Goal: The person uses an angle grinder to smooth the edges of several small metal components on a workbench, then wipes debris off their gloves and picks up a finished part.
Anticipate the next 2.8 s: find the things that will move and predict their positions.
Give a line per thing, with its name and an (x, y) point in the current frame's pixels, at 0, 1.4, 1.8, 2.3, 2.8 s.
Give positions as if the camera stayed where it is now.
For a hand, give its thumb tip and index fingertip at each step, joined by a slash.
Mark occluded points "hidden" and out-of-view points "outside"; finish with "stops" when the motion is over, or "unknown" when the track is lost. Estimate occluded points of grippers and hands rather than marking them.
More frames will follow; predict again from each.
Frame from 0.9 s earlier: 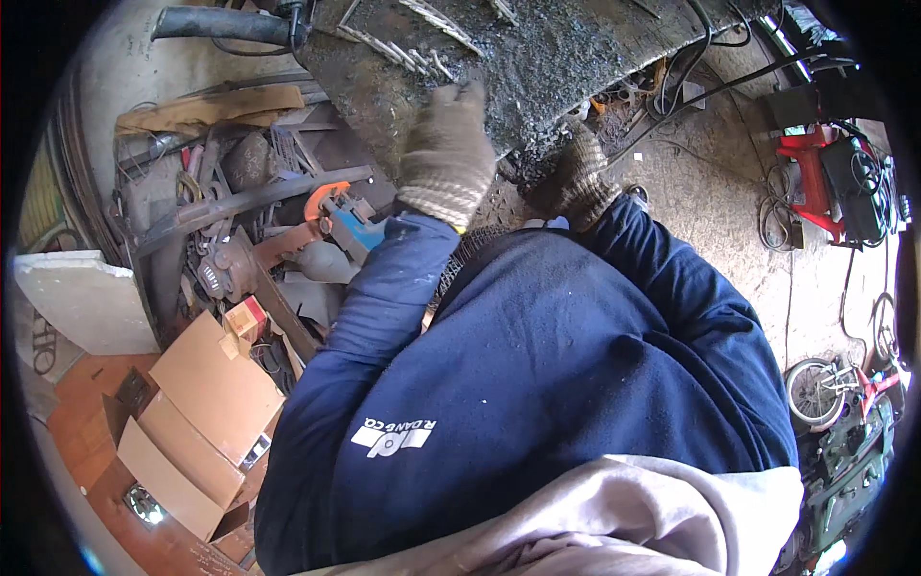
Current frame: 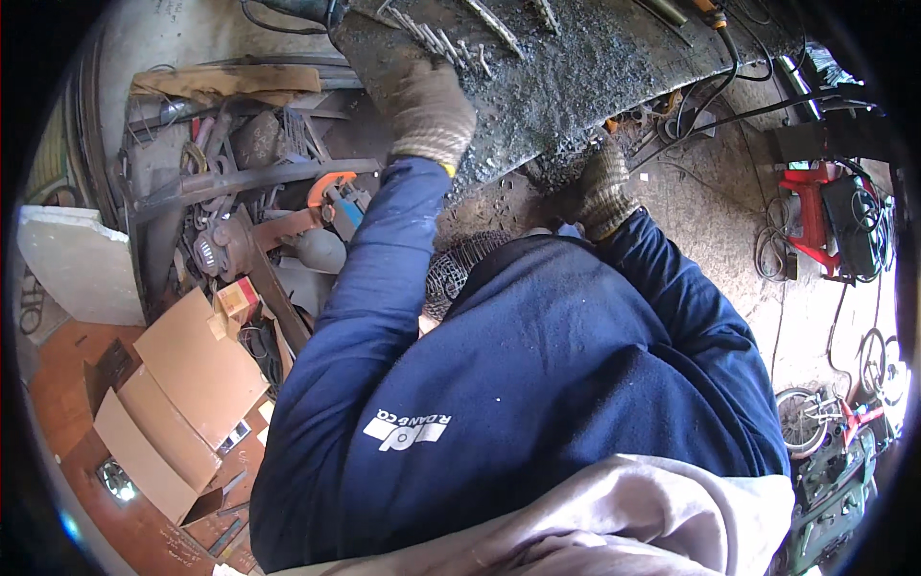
bunch of short metal rods: (443, 46) (443, 46) (452, 52) (467, 55) (474, 60)
left hand: (448, 91)/(442, 72) (512, 74)/(513, 63) (421, 25)/(431, 27) (445, 47)/(463, 46) (442, 44)/(478, 48)

